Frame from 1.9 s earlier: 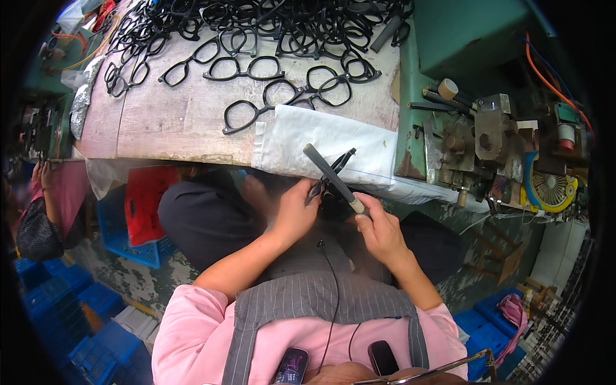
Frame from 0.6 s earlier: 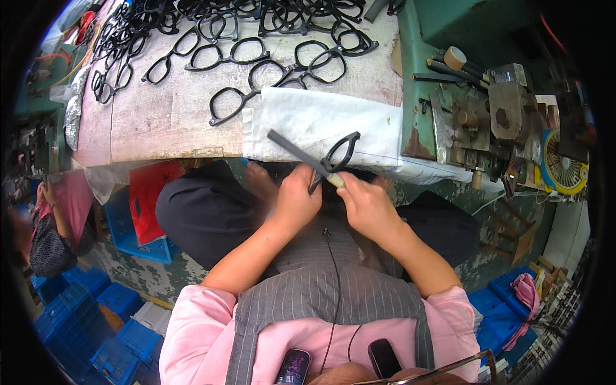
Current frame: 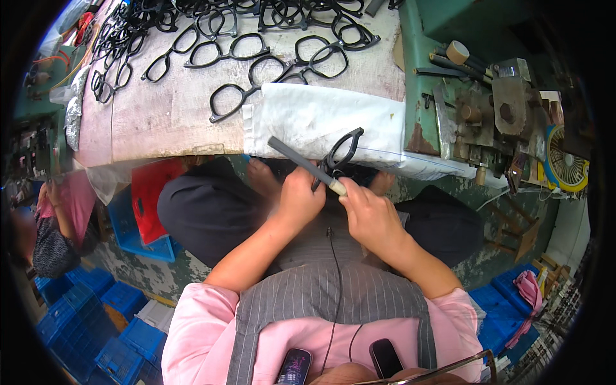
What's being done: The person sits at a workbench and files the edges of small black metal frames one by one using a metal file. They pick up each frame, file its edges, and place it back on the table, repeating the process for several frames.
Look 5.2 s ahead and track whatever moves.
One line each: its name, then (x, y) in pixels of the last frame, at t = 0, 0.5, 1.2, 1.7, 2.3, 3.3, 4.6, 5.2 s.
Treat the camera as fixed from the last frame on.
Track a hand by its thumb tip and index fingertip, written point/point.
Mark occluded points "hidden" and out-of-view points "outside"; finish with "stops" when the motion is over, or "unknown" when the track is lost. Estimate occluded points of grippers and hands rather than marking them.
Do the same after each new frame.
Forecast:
grey hand file with pale handle: (307, 166) (303, 151) (303, 151) (302, 159) (310, 164) (305, 159) stops
right hand: (340, 195)/(344, 181) (339, 193)/(343, 178) (339, 190)/(343, 175) (337, 189)/(341, 173) (341, 193)/(344, 177) (342, 192)/(346, 173) (340, 187)/(345, 172) (345, 187)/(347, 167)

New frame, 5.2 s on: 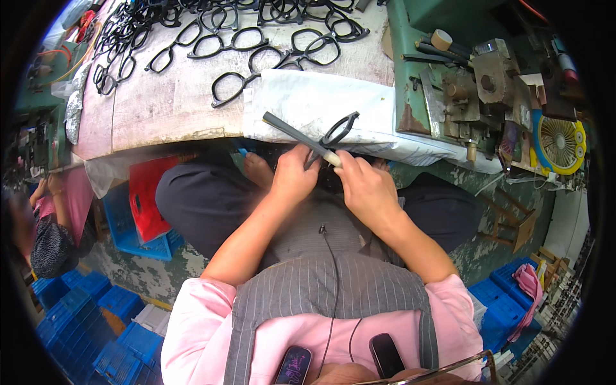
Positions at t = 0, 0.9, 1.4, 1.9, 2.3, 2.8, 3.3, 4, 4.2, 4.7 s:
grey hand file with pale handle: (302, 139) (342, 129) (339, 133) (321, 148) (320, 145) (311, 134) (320, 152) (321, 153) (312, 134) (319, 149)
black eyeglass frame: (324, 143) (335, 156) (339, 132) (335, 141) (334, 144) stops
left hand: (316, 157)/(313, 153) (333, 166)/(341, 159) (335, 165)/(337, 165) (330, 165)/(330, 171) (334, 168)/(326, 171) (326, 163)/(325, 170) stops
right hand: (341, 169)/(342, 149) (340, 176)/(339, 167) (366, 169)/(367, 163) (356, 176)/(369, 177) (354, 172)/(366, 174) (348, 171)/(361, 172) (347, 175)/(359, 175) stops

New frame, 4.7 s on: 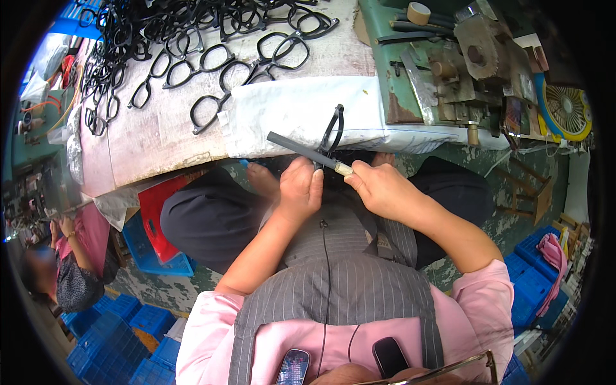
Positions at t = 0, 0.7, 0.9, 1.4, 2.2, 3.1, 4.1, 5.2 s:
grey hand file with pale handle: (310, 154) (303, 148) (300, 145) (326, 147) (361, 112) (368, 118) (310, 156) (307, 154)
black eyeglass frame: (221, 98) (221, 98) (221, 98) (221, 98) (221, 98) (284, 139) (327, 150) (326, 150)
left hand: (317, 168)/(317, 173) (314, 166)/(315, 173) (314, 167)/(313, 173) (332, 179)/(323, 183) (198, 105)/(190, 96) (265, 161)/(269, 162) (321, 170)/(319, 180) (320, 168)/(317, 177)
right hand: (340, 173)/(352, 172) (335, 171)/(347, 171) (336, 169)/(347, 170) (362, 180)/(369, 183) (373, 152)/(371, 161) (372, 159)/(371, 164) (345, 179)/(359, 178) (339, 173)/(354, 174)

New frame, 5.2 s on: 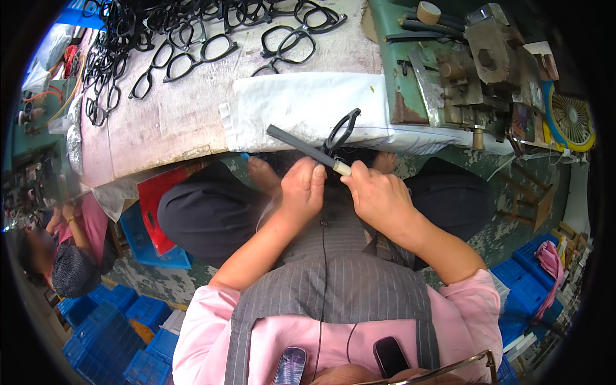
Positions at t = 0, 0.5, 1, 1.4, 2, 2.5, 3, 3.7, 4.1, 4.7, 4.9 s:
grey hand file with pale handle: (309, 150) (310, 137) (308, 144) (309, 143) (310, 147) (304, 135) (308, 145) (309, 148) (309, 148) (307, 141) (301, 135)

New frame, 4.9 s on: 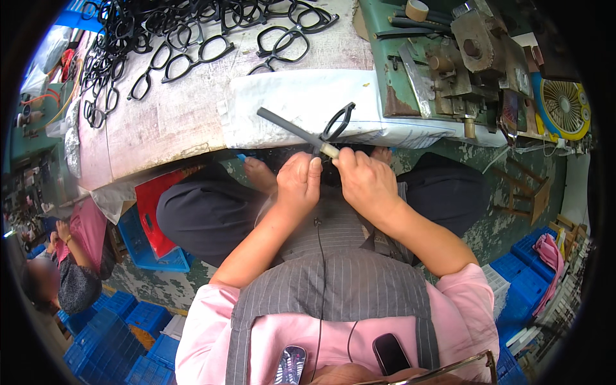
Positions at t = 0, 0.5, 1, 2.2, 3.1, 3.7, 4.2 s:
grey hand file with pale handle: (297, 132) (298, 132) (346, 90) (309, 145) (302, 129) (318, 145) (304, 130)
left hand: (316, 158)/(315, 166) (315, 157)/(313, 166) (302, 162)/(287, 153) (319, 159)/(321, 164) (321, 160)/(319, 159) stops
right hand: (339, 165)/(352, 170) (339, 158)/(353, 163) (349, 148)/(358, 146) (351, 173)/(357, 165) (341, 168)/(354, 170) (349, 172)/(361, 174) (343, 163)/(355, 166)

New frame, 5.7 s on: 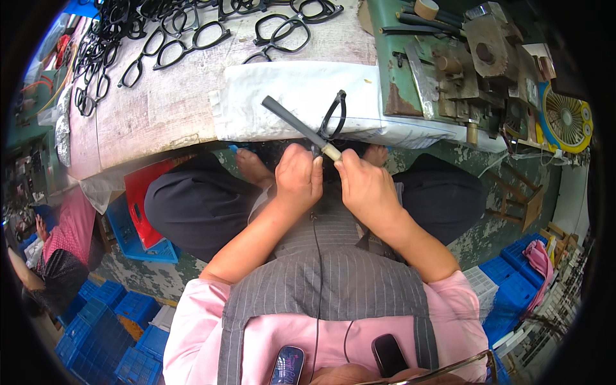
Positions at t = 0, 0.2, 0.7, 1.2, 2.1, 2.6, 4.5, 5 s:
grey hand file with pale handle: (301, 127) (301, 126) (303, 132) (295, 126) (298, 125) (304, 146) (361, 102) (360, 109)
black eyeglass frame: (324, 134) (324, 135) (325, 135) (324, 136) (322, 132) (321, 133) (315, 132) (304, 165)
left hand: (319, 156)/(313, 162) (318, 156)/(314, 162) (319, 155)/(314, 163) (317, 156)/(313, 161) (319, 160)/(315, 156) (318, 161)/(317, 156) (312, 156)/(305, 157) (306, 186)/(291, 190)
right hand: (337, 167)/(349, 169) (338, 166)/(350, 169) (338, 162)/(349, 165) (339, 158)/(351, 160) (339, 157)/(351, 157) (342, 177)/(355, 177) (371, 143)/(361, 162) (375, 139)/(359, 155)

